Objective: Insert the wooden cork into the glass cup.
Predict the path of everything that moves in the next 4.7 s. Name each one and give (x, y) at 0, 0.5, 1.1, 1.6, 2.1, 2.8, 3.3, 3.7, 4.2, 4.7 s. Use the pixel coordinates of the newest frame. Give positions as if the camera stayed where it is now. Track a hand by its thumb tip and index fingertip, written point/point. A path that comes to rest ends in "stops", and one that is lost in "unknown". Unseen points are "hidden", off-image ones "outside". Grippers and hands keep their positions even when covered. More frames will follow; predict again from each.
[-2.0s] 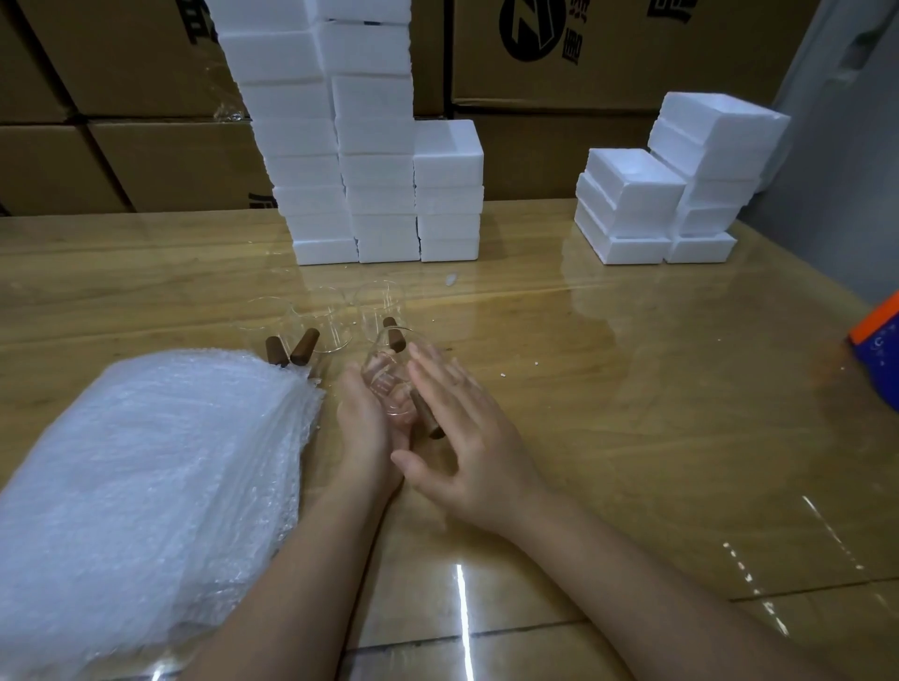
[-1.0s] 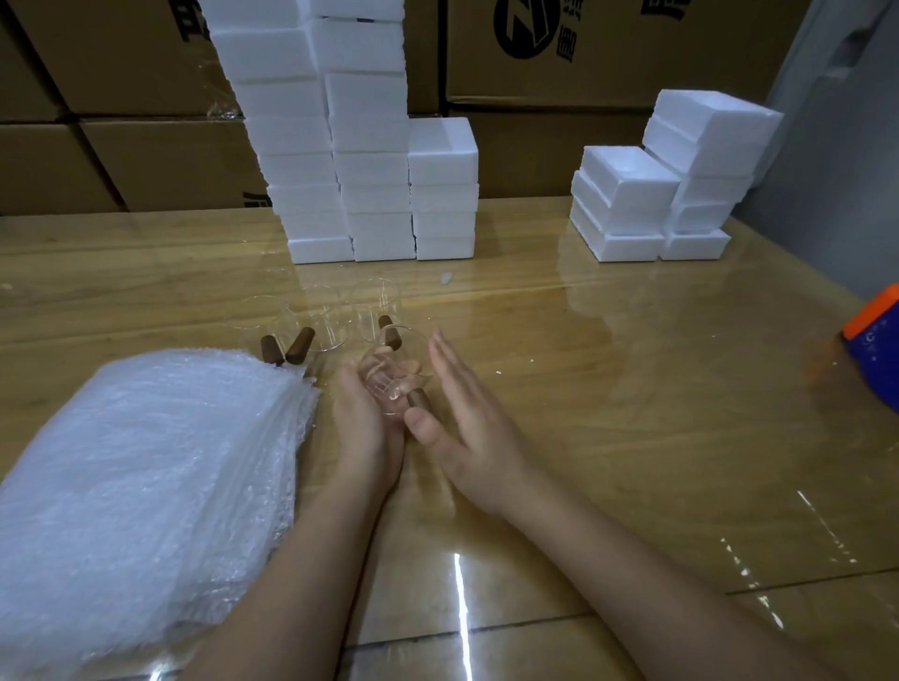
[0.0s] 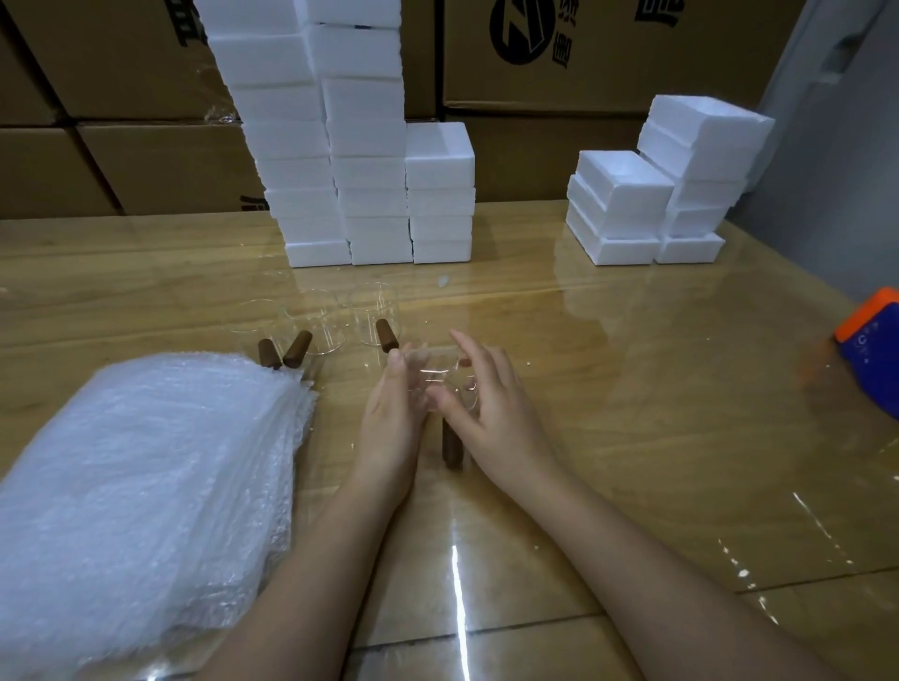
glass cup with wooden handle: (441, 382) (478, 355) (445, 378) (467, 369) (464, 369) (446, 377) (446, 397) (445, 392) (448, 383) (437, 391)
left hand: (407, 357)/(425, 345) (449, 369)/(455, 335) (407, 344)/(418, 322) (467, 365)/(429, 318) (457, 367)/(448, 320) (436, 352)/(456, 352) (428, 345)/(469, 368) (452, 372)/(441, 366) (433, 351)/(445, 355) (424, 351)/(455, 386)
right hand: (432, 387)/(448, 328) (476, 349)/(495, 308) (440, 379)/(453, 329) (461, 357)/(478, 325) (481, 342)/(469, 352) (440, 382)/(452, 332) (443, 381)/(445, 355) (465, 349)/(419, 383) (455, 368)/(455, 353) (421, 399)/(440, 342)

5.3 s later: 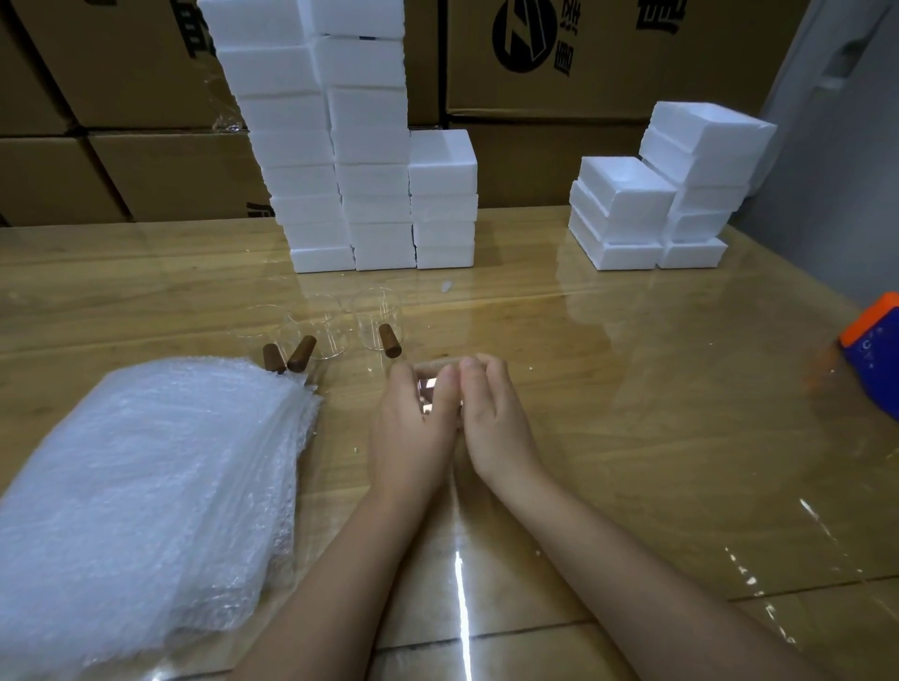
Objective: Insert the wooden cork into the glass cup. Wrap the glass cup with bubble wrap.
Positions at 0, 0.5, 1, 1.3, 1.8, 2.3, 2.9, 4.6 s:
glass cup with wooden handle: (440, 390) (421, 381) (433, 382) (465, 374) (502, 378) (505, 379) (505, 379) hidden
bubble wrap bag: (149, 498) (149, 498) (149, 498) (149, 498) (149, 498) (133, 498) (130, 480) (340, 332)
left hand: (449, 370)/(445, 382) (366, 355)/(437, 372) (394, 371)/(441, 394) (392, 382)/(406, 371) (258, 400)/(226, 390) (211, 384)/(223, 403) (155, 321)/(162, 324) (202, 253)/(215, 244)
right hand: (462, 357)/(455, 359) (461, 365)/(445, 343) (480, 363)/(485, 384) (504, 349)/(507, 370) (542, 350)/(557, 386) (552, 345)/(556, 380) (557, 346)/(549, 378) (440, 331)/(429, 320)

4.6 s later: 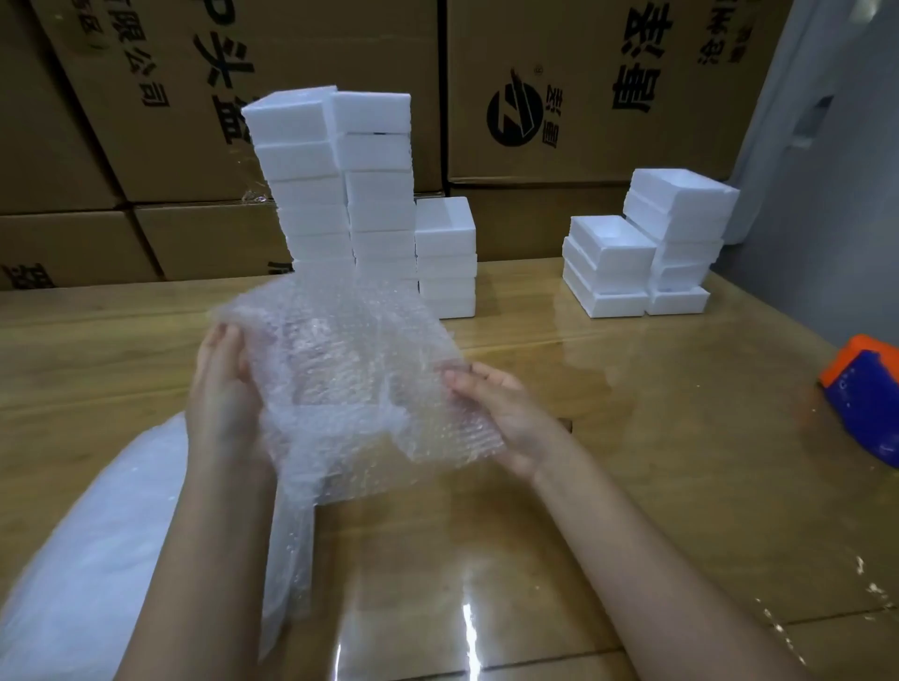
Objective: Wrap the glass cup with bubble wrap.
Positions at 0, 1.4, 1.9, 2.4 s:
bubble wrap bag: (358, 386) (422, 333) (430, 362) (478, 370)
left hand: (242, 320)/(251, 310) (331, 328)/(343, 301) (395, 304)/(403, 314) (459, 317)/(463, 320)
right hand: (443, 382)/(434, 372) (510, 317)/(491, 297) (442, 318)/(428, 317) (428, 416)/(407, 390)

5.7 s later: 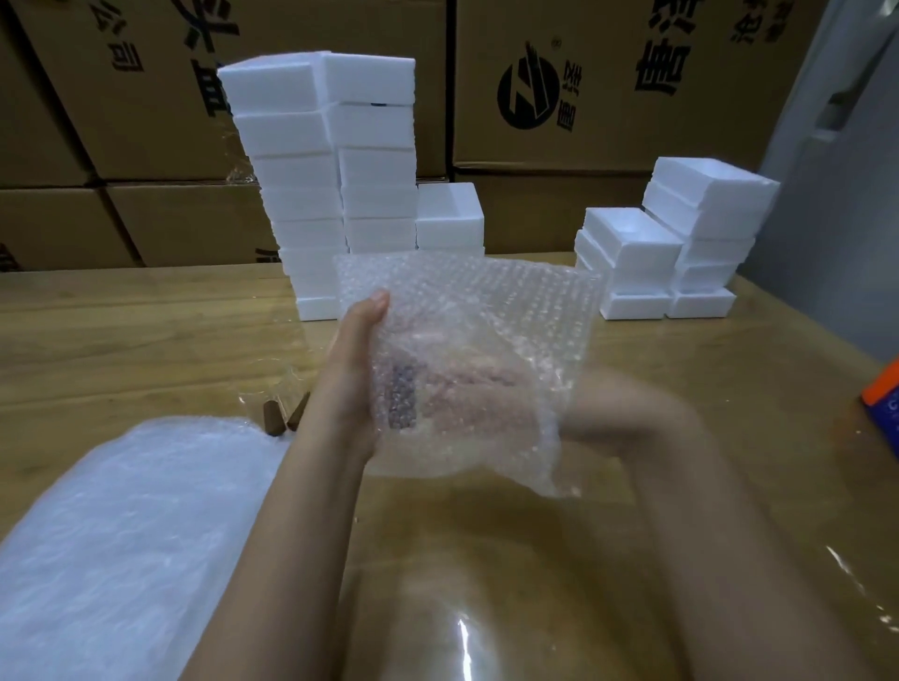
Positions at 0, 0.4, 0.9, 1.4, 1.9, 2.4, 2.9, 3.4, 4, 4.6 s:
glass cup with wooden handle: (428, 372) (422, 375) (461, 377) (492, 342) (434, 339) (438, 344) (467, 340) (465, 338) (467, 344) (485, 344)
bubble wrap bag: (471, 368) (497, 410) (494, 440) (499, 399) (434, 356) (430, 365) (462, 352) (465, 341) (466, 348) (489, 345)
left hand: (394, 297)/(426, 302) (406, 311)/(434, 322) (474, 348)/(503, 349) (487, 404)/(470, 295) (411, 352)/(438, 284) (444, 344)/(451, 319) (485, 370)/(485, 296) (447, 349)/(471, 309) (434, 349)/(454, 302) (483, 363)/(484, 283)
right hand: (491, 427)/(462, 454) (528, 343)/(524, 317) (456, 354)/(442, 323) (494, 323)/(496, 326) (436, 355)/(454, 327) (439, 340)/(450, 296) (479, 336)/(476, 321) (454, 344)/(460, 312) (456, 346)/(457, 306) (496, 336)/(487, 307)

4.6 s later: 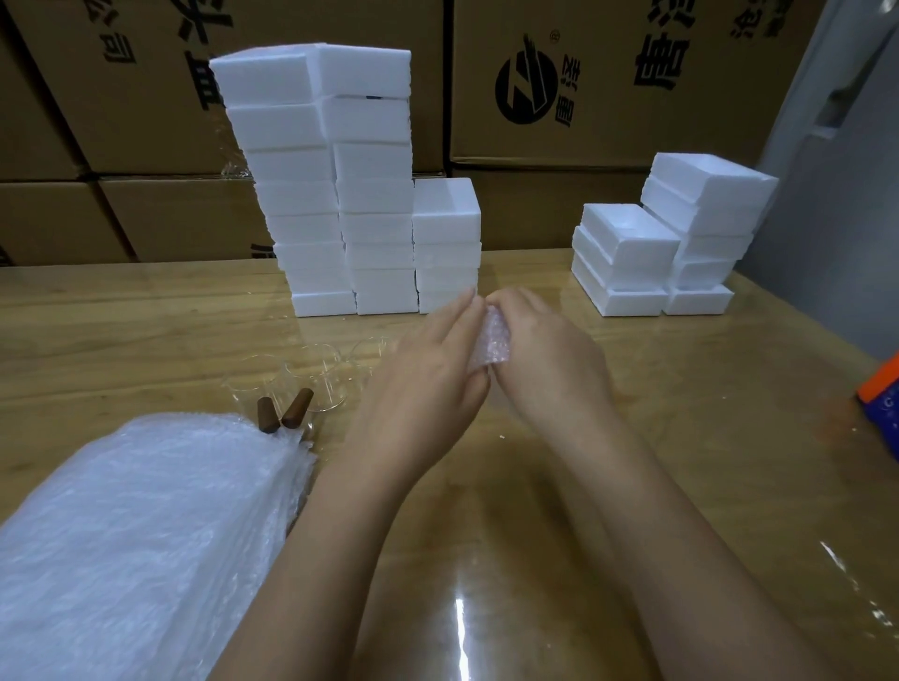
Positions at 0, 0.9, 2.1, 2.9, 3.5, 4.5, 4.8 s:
glass cup with wooden handle: (480, 340) (478, 325) (486, 384) (433, 358) (435, 370) (426, 372) (427, 371)
bubble wrap bag: (485, 341) (478, 327) (486, 385) (429, 360) (435, 380) (423, 372) (447, 382)
left hand: (478, 359)/(479, 278) (466, 344)/(460, 301) (520, 428)/(498, 324) (482, 391)/(472, 312) (484, 401)/(480, 333) (476, 409)/(468, 349) (459, 388)/(455, 342)
right hand: (492, 332)/(483, 303) (498, 336)/(492, 301) (482, 371)/(483, 388) (379, 414)/(435, 403) (407, 379)/(416, 373) (389, 435)/(448, 434) (592, 205)/(577, 224)

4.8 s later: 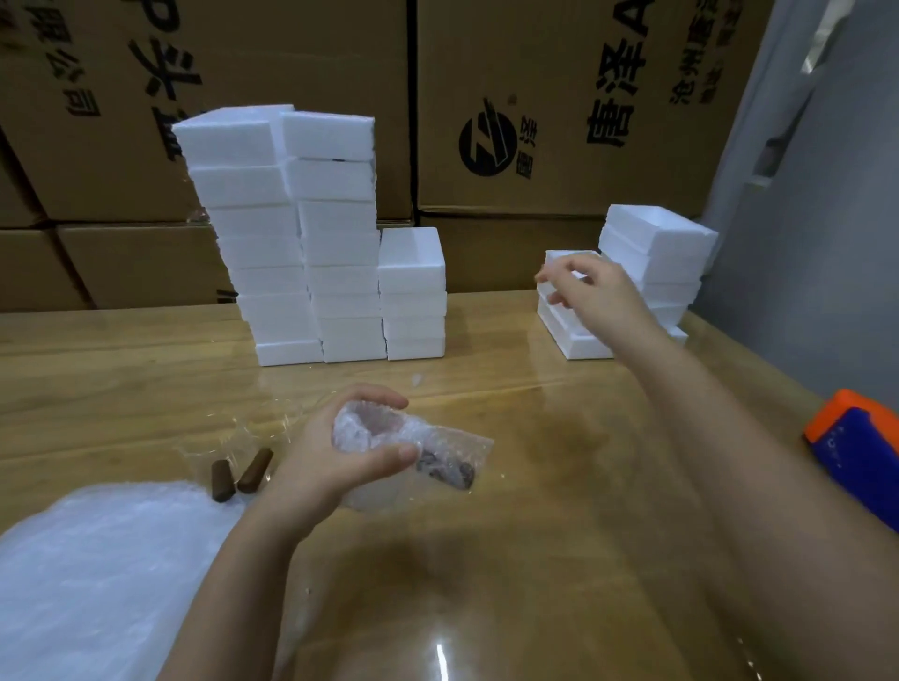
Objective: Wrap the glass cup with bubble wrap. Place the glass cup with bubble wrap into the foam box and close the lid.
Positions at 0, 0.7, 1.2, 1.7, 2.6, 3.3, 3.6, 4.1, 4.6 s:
glass cup with wooden handle: (382, 441) (362, 415) (319, 395) (307, 421) (430, 502) (417, 521) (415, 523) (425, 517) (426, 511)
bubble wrap bag: (403, 452) (381, 422) (340, 399) (327, 417) (435, 508) (420, 527) (415, 528) (439, 520) (438, 513)
white foam box half: (660, 230) (651, 225) (615, 181) (458, 517) (462, 539) stops
left hand: (413, 461)/(412, 407) (392, 434)/(390, 380) (352, 398)/(342, 354) (335, 405)/(331, 366) (352, 471)/(369, 455) (386, 497)/(395, 480) (383, 492)/(400, 476) (399, 506)/(407, 478) (398, 513)/(406, 477)
right hand: (545, 266)/(532, 283) (644, 244)/(638, 230) (639, 219)/(651, 193) (540, 538)/(514, 518) (463, 444)/(476, 486) (420, 493)/(410, 451) (411, 519)/(400, 461) (536, 330)/(528, 313) (643, 278)/(654, 245)

